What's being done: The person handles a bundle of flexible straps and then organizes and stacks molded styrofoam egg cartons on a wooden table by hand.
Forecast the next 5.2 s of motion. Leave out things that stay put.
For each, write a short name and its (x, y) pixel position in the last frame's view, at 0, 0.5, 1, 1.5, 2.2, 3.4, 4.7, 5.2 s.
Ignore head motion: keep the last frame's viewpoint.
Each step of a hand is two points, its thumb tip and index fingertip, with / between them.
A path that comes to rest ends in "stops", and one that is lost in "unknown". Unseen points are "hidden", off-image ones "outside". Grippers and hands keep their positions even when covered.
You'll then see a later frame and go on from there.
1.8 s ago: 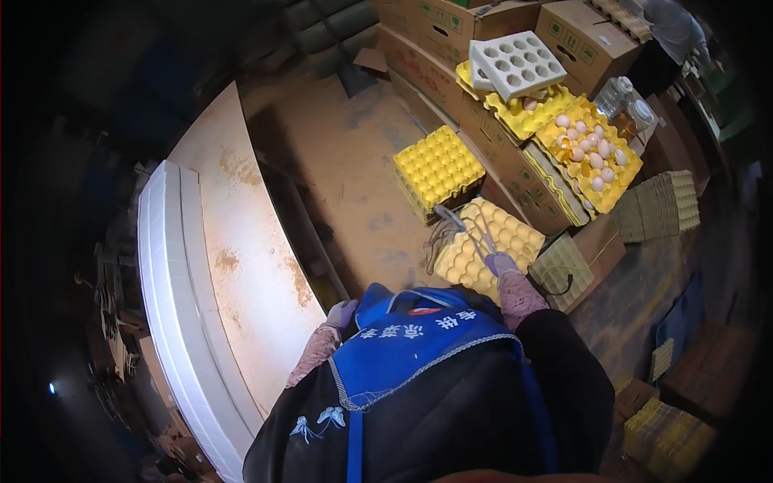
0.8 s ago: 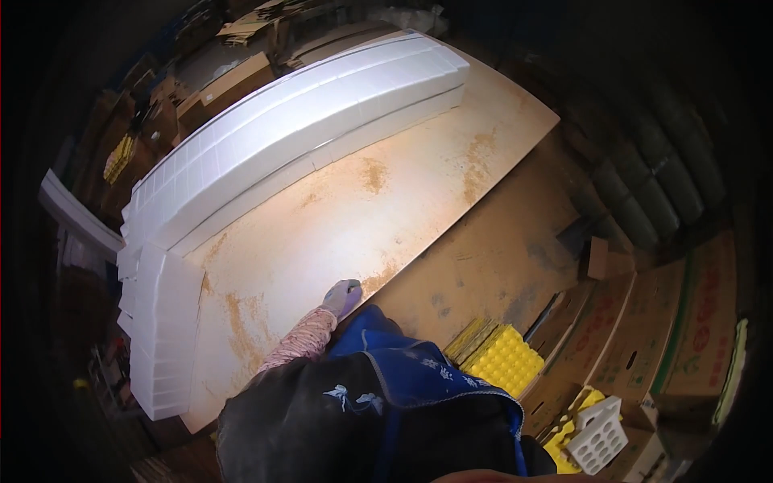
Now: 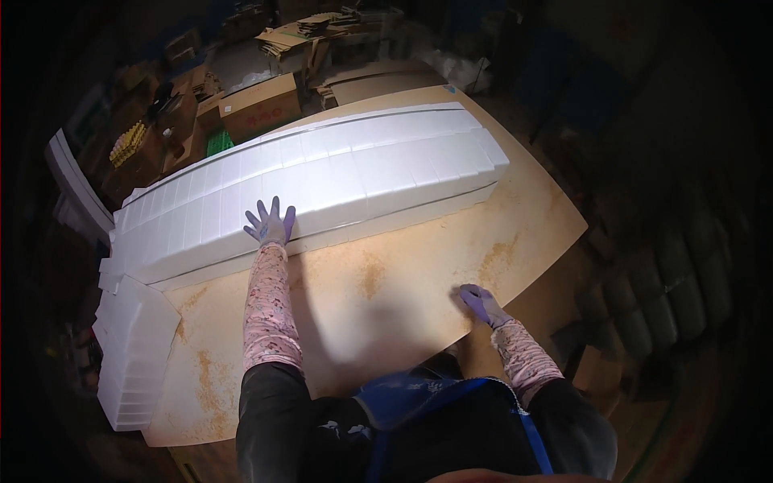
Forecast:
long stack of white foam egg cartons: (308, 181) (356, 201) (367, 209) (372, 204) (410, 214) (419, 231) (444, 225) (406, 201)
long stack of white foam egg cartons: (326, 234) hidden hidden hidden hidden (455, 295) (502, 241) (502, 241)
bundle of long grey straps: (302, 133) (319, 147) (329, 148) (335, 151) (379, 153) (426, 170) (439, 223) (439, 223)
left hand: (292, 208)/(273, 197) (376, 235)/(353, 222) (365, 250)/(336, 242) (341, 236)/(312, 229) (366, 276)/(374, 270) (449, 160)/(439, 153) (445, 310)/(434, 297) (453, 307)/(442, 295)
right hand: (459, 294)/(460, 289) (538, 163)/(548, 164) (550, 168)/(554, 164) (504, 183)/(507, 167) (577, 180)/(586, 173) (588, 153)/(589, 148) (461, 289)/(440, 284) (403, 232)/(393, 222)

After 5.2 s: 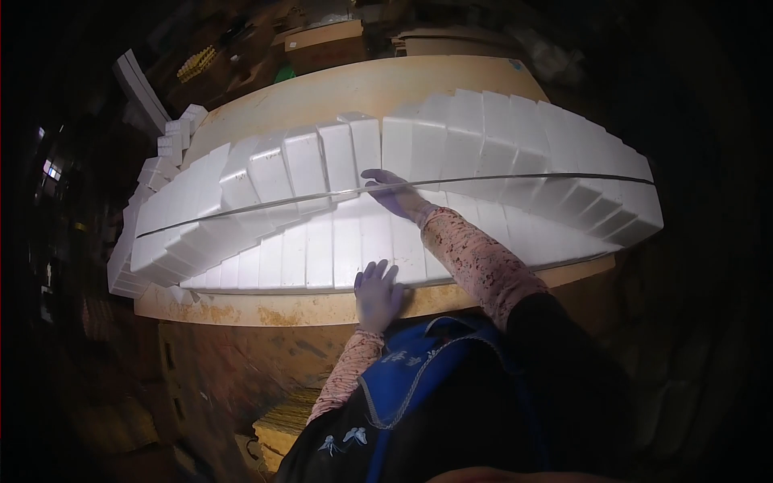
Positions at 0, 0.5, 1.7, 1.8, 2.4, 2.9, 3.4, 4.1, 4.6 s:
long stack of white foam egg cartons: (380, 157) (439, 124) (382, 101) (364, 109) (321, 121) stops
long stack of white foam egg cartons: (380, 242) (380, 242) (380, 242) (380, 242) (380, 242) (380, 242) (380, 242) (380, 242) (433, 234)
bundle of long grey straps: (380, 187) (427, 186) (554, 258) (552, 258) (154, 324) (115, 308) stops
short stack of white foam egg cartons: (181, 223) (181, 223) (181, 223) (181, 223) (181, 223) (216, 210) (208, 208) (225, 173) (225, 173)
left hand: (399, 285)/(394, 268) (385, 215)/(367, 189) (466, 280)/(486, 286) (371, 291)/(399, 297) (141, 298)/(140, 298) (166, 261)/(163, 249) (156, 269)/(156, 258) (212, 323)/(213, 321) (324, 289)/(306, 274)
right hand: (368, 188)/(364, 177) (648, 241)/(656, 238) (544, 165)/(549, 150) (543, 175)/(550, 160) (380, 332)/(364, 324) (223, 191)/(262, 176) (216, 197)/(230, 202) (499, 233)/(501, 225) (625, 228)/(634, 226)

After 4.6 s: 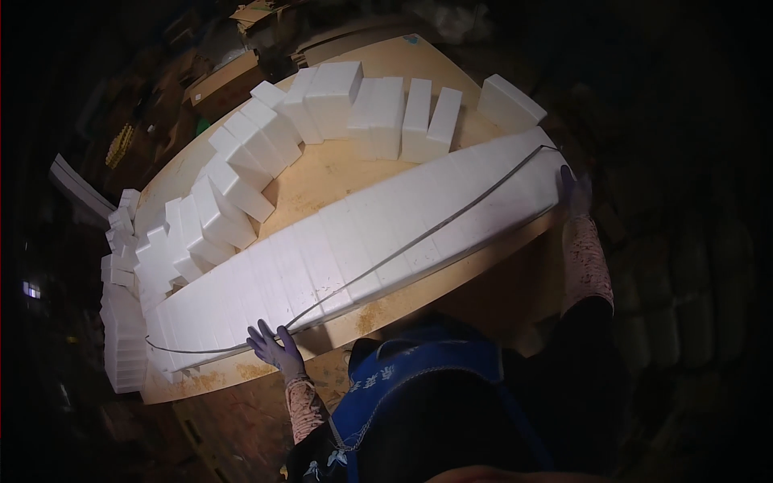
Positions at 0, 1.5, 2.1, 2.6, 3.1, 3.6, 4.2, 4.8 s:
long stack of white foam egg cartons: (356, 248) (347, 239) (352, 220) (346, 246) (333, 245) stops
bundle of long grey straps: (350, 284) hidden (361, 291) (380, 323) (387, 324) (398, 314) (400, 328) (362, 316)
left hand: (279, 330)/(258, 321) (293, 288)/(306, 262) (362, 275)/(361, 265) (434, 288)/(410, 280) (440, 288)/(411, 279) (441, 284)/(411, 275) (460, 261)/(430, 247) (384, 364)/(370, 363)
right hand: (571, 170)/(581, 164) (566, 245)/(570, 235) (496, 256)/(487, 266) (517, 227)/(520, 218) (550, 218)/(547, 218) (499, 213)/(506, 198) (489, 328)/(481, 325) (449, 296)/(447, 294)

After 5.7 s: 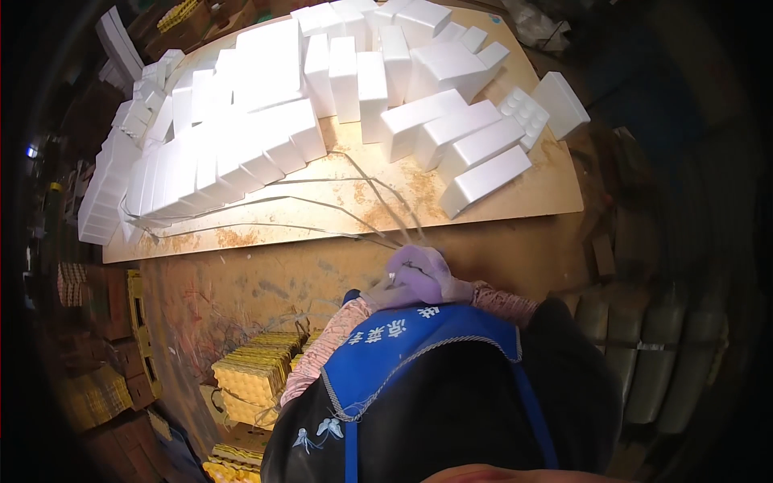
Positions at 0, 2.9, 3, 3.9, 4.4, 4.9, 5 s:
bundle of long grey straps: (386, 229) (238, 288) (229, 269) (305, 65) (382, 171) (361, 228) (316, 219)
left hand: (419, 276)/(421, 258) (169, 468)/(174, 472) (159, 432)/(157, 428) (149, 242)/(157, 237) (173, 235)/(169, 210) (134, 259)/(143, 245) (120, 286)/(130, 275)
right hand: (397, 280)/(394, 269) (138, 138)/(136, 134) (124, 124)/(126, 120) unknown

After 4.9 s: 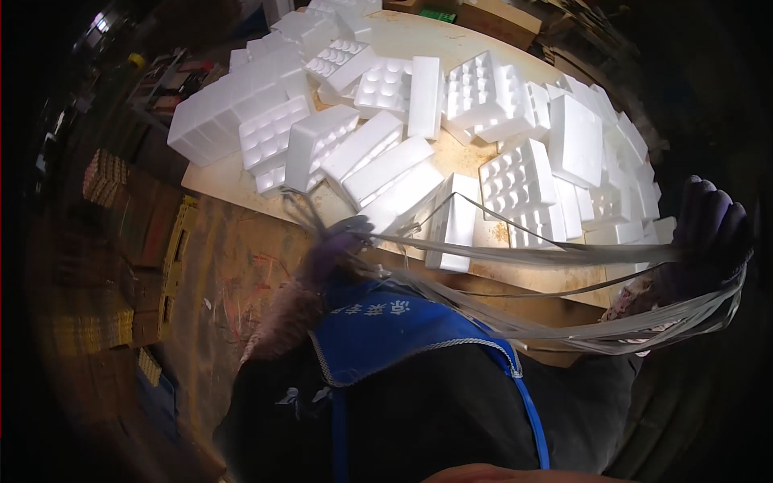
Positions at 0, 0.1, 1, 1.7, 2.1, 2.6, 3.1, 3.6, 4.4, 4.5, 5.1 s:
bundle of long grey straps: (543, 284) (501, 259) (273, 213) (250, 297) (234, 328) (269, 294) (286, 299) (286, 299) hidden hidden hidden
white foam egg carton: (453, 223) (453, 223) hidden hidden hidden hidden hidden hidden (450, 222) (452, 221) (515, 183)
left hand: (341, 241)/(352, 225) (280, 263)/(295, 250) (195, 276)/(208, 254) (142, 366)/(136, 356) (142, 371)/(138, 361) (240, 379)/(240, 399) (319, 412)/(325, 416) (256, 381)/(255, 389) (339, 253)/(336, 221) (368, 248)/(368, 216) (508, 259)/(527, 244)
right hand: (685, 187)/(690, 178) (645, 150)/(650, 140) (69, 285)/(72, 274) (212, 254)/(213, 252) (184, 359)/(173, 350) (195, 348)/(196, 350) (224, 353)/(222, 355) (226, 265)/(228, 266) (409, 278)/(423, 257) (428, 270)/(446, 245) (505, 300)/(508, 294)

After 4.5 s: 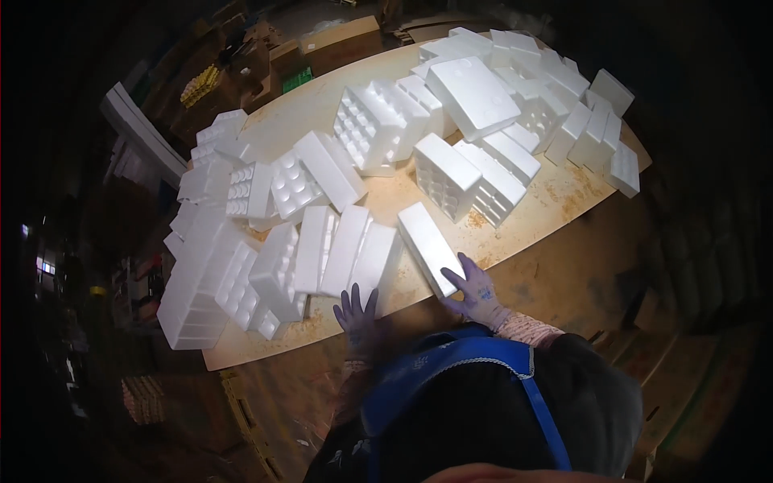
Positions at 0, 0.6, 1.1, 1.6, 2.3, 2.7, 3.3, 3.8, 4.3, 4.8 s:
white foam egg carton: (623, 169) (623, 169) (623, 169) (626, 162) (630, 147) (619, 115) (614, 105) (558, 44) (519, 38) (536, 31)
white foam egg carton: (611, 92) (611, 92) (611, 92) (611, 92) (609, 90) (636, 101) (629, 107) (575, 46) (535, 37) (544, 35)
white foam egg carton: (430, 249) (457, 174) (457, 174) hidden hidden hidden hidden hidden hidden hidden
left hand: (386, 316)/(367, 292) (499, 240)/(504, 215) (614, 245)/(617, 234) (626, 201)/(623, 178) (633, 176)/(631, 166) (627, 151)/(617, 130) (605, 116)/(593, 107) (593, 117)/(582, 111) stops
right hand: (443, 299)/(442, 269) (527, 268)/(526, 260) (594, 320)/(595, 321) (645, 200)/(642, 196) (621, 95)/(618, 93) (641, 122)/(639, 114) (627, 130)/(625, 128) (565, 62)/(564, 62) (524, 50)/(523, 50) (571, 81)/(568, 72)

